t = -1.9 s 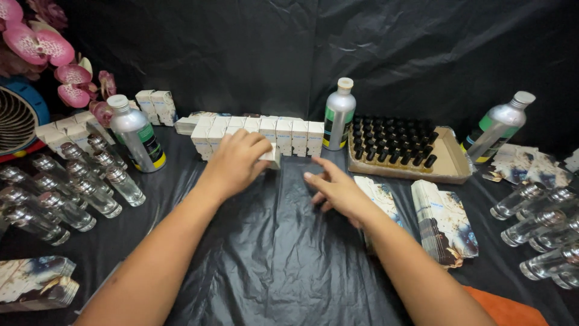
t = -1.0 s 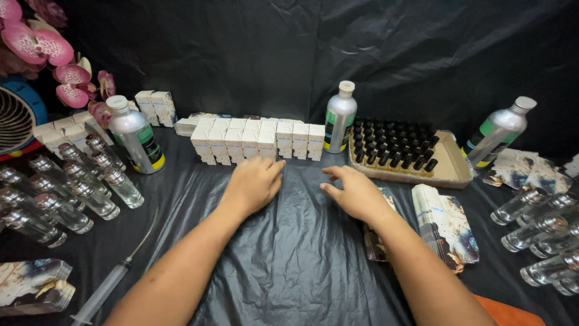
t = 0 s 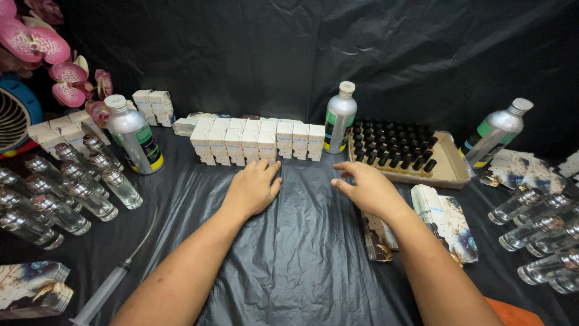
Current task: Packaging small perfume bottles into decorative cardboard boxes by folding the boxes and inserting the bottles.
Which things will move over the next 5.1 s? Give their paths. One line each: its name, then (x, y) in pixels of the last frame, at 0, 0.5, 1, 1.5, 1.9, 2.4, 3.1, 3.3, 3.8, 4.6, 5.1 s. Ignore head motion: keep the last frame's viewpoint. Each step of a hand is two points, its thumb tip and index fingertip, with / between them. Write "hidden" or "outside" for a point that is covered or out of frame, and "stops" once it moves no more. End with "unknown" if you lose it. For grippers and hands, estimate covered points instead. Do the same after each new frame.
folding perfume carton with blue marbled print: (381, 228) (381, 228) (381, 228) (381, 228) (381, 228) (381, 228) (383, 214) (353, 206) (299, 183) (313, 186) (302, 174)
left hand: (280, 179)/(278, 165) (280, 180)/(278, 166) (280, 180)/(278, 165) (280, 180)/(278, 166) (280, 181)/(279, 169) (277, 181)/(279, 170) (304, 210)/(306, 203) (307, 205)/(312, 202) (290, 188)/(293, 176) (315, 212)/(315, 207) (303, 197)/(303, 194)
right hand: (336, 181)/(336, 168) (336, 181)/(336, 167) (337, 182)/(337, 167) (339, 181)/(338, 166) (348, 189)/(354, 179) (363, 208)/(376, 188) (377, 188)/(375, 174) (356, 180)/(356, 175) (319, 175)/(322, 172) (309, 165)/(328, 151) (297, 184)/(297, 177)

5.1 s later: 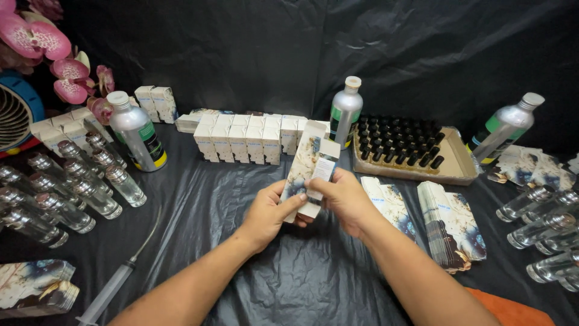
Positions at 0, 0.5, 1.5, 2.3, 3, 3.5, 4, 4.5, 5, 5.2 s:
folding perfume carton with blue marbled print: (309, 174) (313, 179) (308, 174) (316, 182) (314, 176) (289, 188) (293, 177) (292, 184) (290, 189) (293, 184)
left hand: (308, 195)/(307, 192) (312, 202)/(312, 199) (308, 195)/(309, 193) (314, 203)/(314, 199) (302, 198)/(298, 194) (276, 176)/(270, 172) (302, 194)/(296, 190) (300, 195)/(293, 190) (279, 180)/(277, 178) (303, 201)/(298, 195)
right hand: (302, 183)/(302, 175) (313, 167)/(314, 162) (297, 192)/(296, 185) (319, 169)/(317, 163) (328, 164)/(335, 152) (308, 209)/(305, 196) (298, 204)/(299, 198) (294, 212)/(297, 204) (294, 220)/(291, 209) (296, 213)/(296, 203)

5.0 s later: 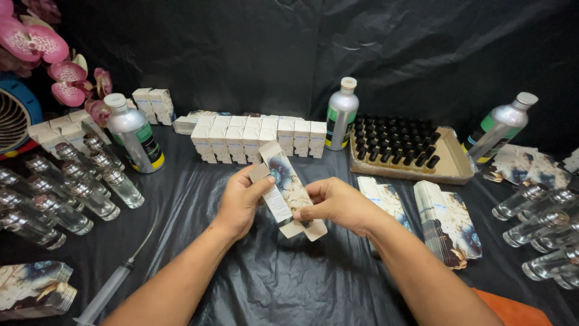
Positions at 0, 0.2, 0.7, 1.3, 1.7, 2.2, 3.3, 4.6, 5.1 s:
folding perfume carton with blue marbled print: (286, 189) (289, 184) (286, 191) (289, 187) (291, 176) (296, 198) (310, 215) (315, 223) (315, 224)
left hand: (276, 180)/(273, 178) (299, 200)/(294, 195) (276, 182)/(271, 181) (294, 196)/(287, 192) (265, 165)/(269, 166) (289, 186)/(283, 180) (309, 214)/(309, 185) (314, 221)/(314, 192) (312, 219)/(313, 190)
right hand: (290, 220)/(287, 208) (292, 213)/(292, 203) (287, 222)/(287, 212) (291, 217)/(292, 208) (298, 196)/(291, 191) (310, 205)/(293, 194) (318, 174)/(320, 146) (310, 177)/(313, 170) (312, 177)/(315, 170)

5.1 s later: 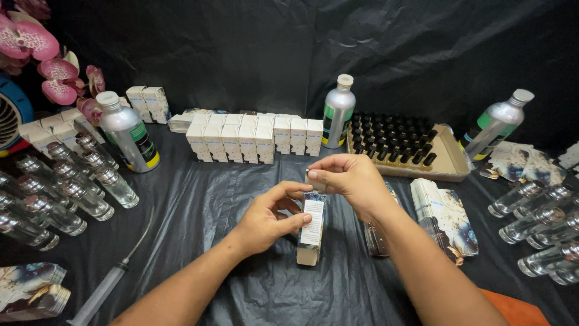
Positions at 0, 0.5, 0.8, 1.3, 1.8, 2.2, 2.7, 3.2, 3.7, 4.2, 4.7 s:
folding perfume carton with blue marbled print: (311, 223) (313, 224) (314, 225) (313, 225) (310, 224) (307, 221) (304, 216) (304, 215) (300, 212) (300, 184) (306, 191)
left hand: (309, 218)/(309, 188) (311, 221)/(311, 190) (311, 222)/(312, 190) (311, 222)/(312, 191) (310, 219)/(310, 188) (306, 214)/(307, 185) (302, 209)/(300, 180) (301, 207)/(298, 180) (298, 203)/(297, 171) (283, 184)/(272, 169) (310, 226)/(291, 161)
right hand: (308, 175)/(311, 168) (306, 180)/(307, 169) (307, 178)/(308, 169) (309, 176)/(311, 168) (309, 175)/(312, 168) (309, 173)/(309, 165) (313, 172)/(305, 168) (309, 181)/(304, 175) (307, 186)/(299, 171) (315, 194)/(312, 149) (302, 184)/(310, 156)

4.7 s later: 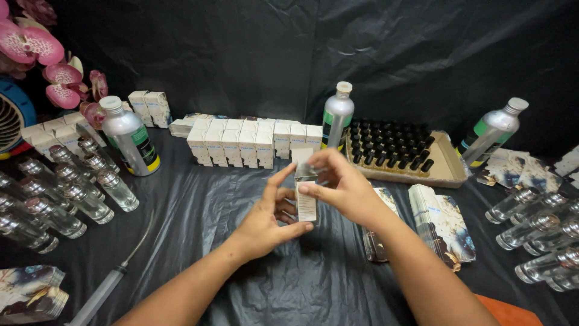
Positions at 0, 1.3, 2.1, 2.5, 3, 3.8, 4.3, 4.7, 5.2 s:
folding perfume carton with blue marbled print: (306, 195) (309, 219) (312, 224) (310, 222) (310, 224) (312, 225) (310, 223) (309, 222) (303, 218)
left hand: (309, 230)/(290, 166) (309, 230)/(310, 193) (313, 234)/(313, 196) (310, 232)/(313, 196) (311, 233)/(313, 195) (312, 234)/(314, 195) (311, 233)/(313, 195) (310, 233)/(313, 196) (308, 233)/(311, 186)
right hand: (301, 188)/(310, 161) (312, 174)/(310, 169) (305, 181)/(305, 176) (311, 176)/(308, 173) (305, 181)/(305, 174) (307, 181)/(307, 175) (310, 178)/(309, 171) (315, 178)/(311, 171) (303, 211)/(300, 164)

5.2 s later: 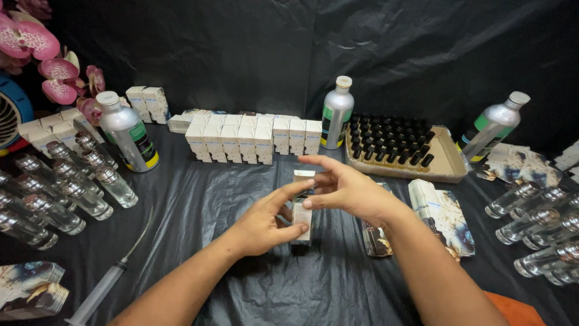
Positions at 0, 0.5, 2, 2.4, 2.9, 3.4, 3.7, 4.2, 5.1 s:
folding perfume carton with blue marbled print: (302, 214) (303, 209) (307, 202) (300, 200) (300, 205) (302, 202) (299, 201) (297, 196) (299, 201)
small perfume bottle with black cap: hidden hidden (439, 129) (345, 133) (306, 168) (302, 182) (303, 180) hidden hidden
left hand: (308, 228)/(310, 181) (302, 226)/(298, 172) (308, 212)/(297, 166) (300, 211)/(289, 171) (301, 216)/(292, 182) (304, 215)/(296, 180) (301, 213)/(292, 179) (299, 208)/(287, 160) (300, 210)/(286, 172)
right hand: (302, 207)/(300, 160) (317, 185)/(310, 149) (448, 113)/(454, 104) (356, 113)/(360, 102) (311, 149)/(316, 140) (298, 169)/(307, 160) (299, 165)/(306, 162) (300, 188)/(299, 176) (306, 176)/(301, 171)

